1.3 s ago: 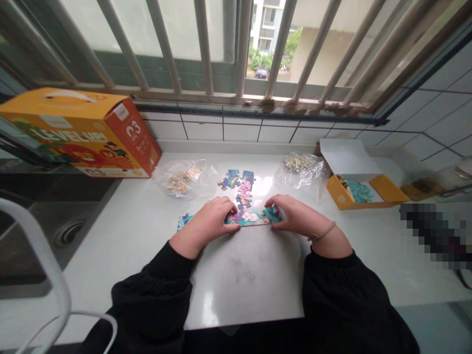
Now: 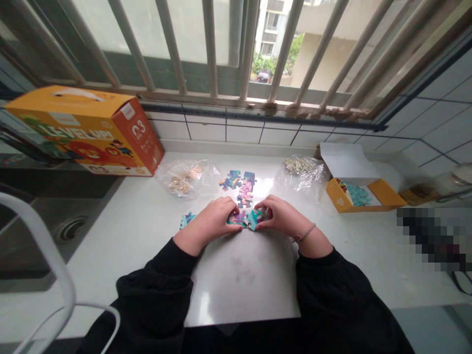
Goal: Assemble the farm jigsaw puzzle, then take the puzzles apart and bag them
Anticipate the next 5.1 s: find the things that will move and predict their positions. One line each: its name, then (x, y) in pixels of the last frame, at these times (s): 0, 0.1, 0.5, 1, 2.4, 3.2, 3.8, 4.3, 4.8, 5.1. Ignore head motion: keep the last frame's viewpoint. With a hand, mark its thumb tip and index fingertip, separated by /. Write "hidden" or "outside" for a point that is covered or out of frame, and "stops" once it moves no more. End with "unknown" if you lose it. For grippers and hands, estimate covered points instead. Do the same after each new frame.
bunch of teal floral jigsaw pieces: (247, 219) (247, 219) (252, 213) (250, 213) (252, 211) (249, 218) (248, 213) (247, 212) (248, 214) (250, 208)
light blue leafy jigsaw piece: (187, 219) (187, 219) (187, 219) (187, 219) (221, 228) (217, 229) stops
left hand: (241, 226)/(238, 217) (240, 226)/(238, 217) (240, 226)/(237, 216) (239, 220)/(240, 213) (229, 219)/(233, 202) (246, 230)/(243, 217) (236, 205)/(234, 206) (234, 201)/(232, 201) (236, 200)/(231, 205) (233, 200)/(233, 199)
right hand: (257, 229)/(255, 212) (257, 229)/(256, 212) (257, 217)/(258, 207) (255, 218)/(261, 219) (246, 219)/(248, 205) (247, 226)/(247, 220) (248, 222)/(250, 215) (249, 221)/(247, 212) (247, 225)/(249, 211) (247, 220)/(250, 208)

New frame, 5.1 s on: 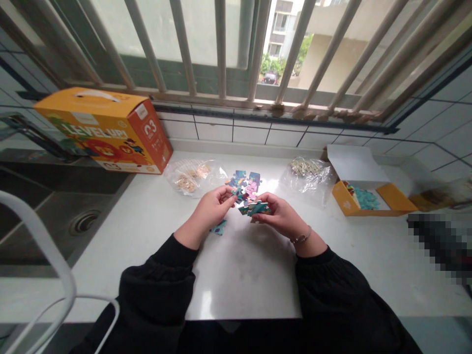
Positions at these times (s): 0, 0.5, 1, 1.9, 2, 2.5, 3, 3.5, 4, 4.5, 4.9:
bunch of teal floral jigsaw pieces: (254, 207) (250, 209) (248, 212) (252, 205) (250, 205) (244, 215) (261, 190) (256, 184) (269, 201) (257, 204) (263, 197)
pink and blue jigsaw section: (249, 188) (249, 188) (249, 188) (249, 188) (249, 188) (249, 188) (249, 188) (247, 196) (250, 203) (245, 202) (249, 197)
left hand: (238, 199)/(238, 198) (243, 215)/(248, 212) (244, 219)/(251, 212) (228, 234)/(229, 210) (220, 237)/(223, 215) (232, 222)/(232, 214) (238, 200)/(237, 189) (242, 200)/(243, 195) (246, 211)/(241, 191) (244, 210)/(248, 192) (244, 195)/(239, 187)
right hand: (251, 218)/(255, 207) (250, 217)/(251, 199) (241, 225)/(242, 199) (253, 212)/(255, 210) (251, 214)/(254, 210) (243, 223)/(243, 211) (258, 192)/(262, 193) (253, 188)/(258, 185) (264, 204)/(265, 199) (258, 212)/(259, 202) (259, 204)/(265, 191)

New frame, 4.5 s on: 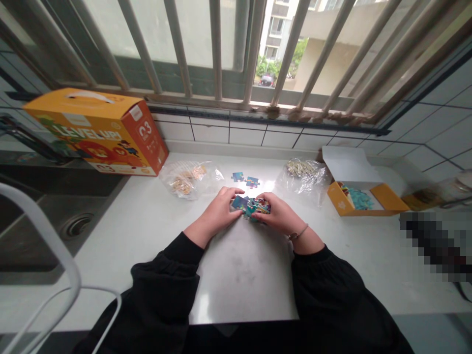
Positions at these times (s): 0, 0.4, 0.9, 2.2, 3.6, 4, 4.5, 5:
bunch of teal floral jigsaw pieces: (254, 206) (260, 199) (261, 200) (249, 205) (231, 218) (232, 220) (230, 227) (230, 228)
left hand: (241, 211)/(244, 194) (240, 196)/(236, 189) (237, 198)/(234, 189) (245, 212)/(251, 199) (234, 229)/(236, 220) (236, 230)/(236, 221) (229, 240)/(234, 228) (229, 239)/(233, 228)
right hand: (254, 214)/(256, 203) (256, 205)/(261, 193) (255, 206)/(259, 194) (255, 211)/(252, 202) (241, 210)/(242, 206) (242, 218)/(240, 208) (244, 218)/(245, 212) (241, 226)/(241, 212)

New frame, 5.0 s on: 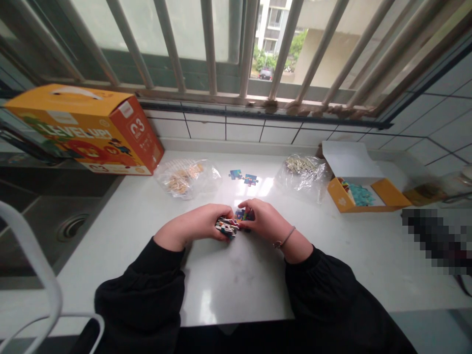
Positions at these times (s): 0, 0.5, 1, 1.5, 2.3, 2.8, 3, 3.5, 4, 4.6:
bunch of teal floral jigsaw pieces: (227, 227) (234, 219) (234, 215) (235, 216) (236, 215) (234, 207) (233, 209) (239, 201) (240, 201) (249, 198)
blue and purple jigsaw piece: (251, 180) (251, 180) (251, 180) (249, 180) (237, 179) hidden hidden hidden hidden hidden
clear plastic bag of orange-backed pieces: (187, 178) (187, 178) (187, 178) (187, 178) (187, 178) (187, 178) (187, 178) (187, 178) (185, 176) (219, 186)
left hand: (227, 239)/(230, 228) (238, 230)/(234, 212) (238, 226)/(238, 216) (237, 226)/(238, 216) (238, 226)/(238, 215) (239, 222)/(230, 202) (240, 219)/(233, 202) (234, 215)/(239, 192) (205, 195)/(204, 182) (193, 178)/(198, 173)
right hand: (240, 225)/(239, 210) (240, 211)/(244, 208) (249, 196)/(248, 198) (247, 185)/(247, 176) (233, 184)/(231, 173) (240, 201)/(233, 201) (238, 205)/(231, 201) (238, 211)/(233, 195) (236, 208)/(234, 193) (243, 201)/(242, 185)

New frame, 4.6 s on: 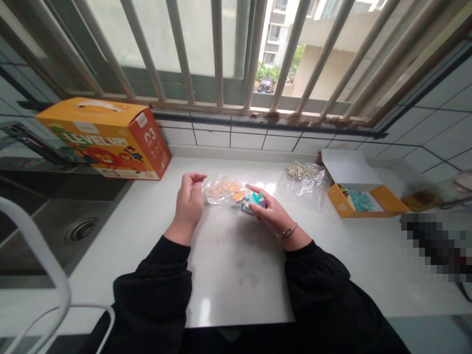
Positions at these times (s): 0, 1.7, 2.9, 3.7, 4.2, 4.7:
clear plastic bag of orange-backed pieces: (225, 191) (245, 200) (250, 193) (249, 200) (227, 177) (209, 159)
left hand: (202, 183)/(205, 179) (231, 195)/(230, 189) (243, 194)/(248, 191) (244, 201)/(238, 184) unknown

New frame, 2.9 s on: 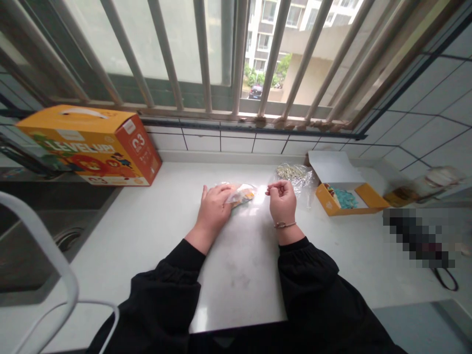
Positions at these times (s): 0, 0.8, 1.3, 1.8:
clear plastic bag of orange-backed pieces: (240, 196) (239, 202) (217, 180) (199, 164)
left hand: (233, 197)/(238, 194) (233, 204)/(228, 187) unknown
right hand: (271, 187)/(272, 186) (257, 188)/(250, 189) (254, 190)/(248, 199) (253, 188)/(251, 198)

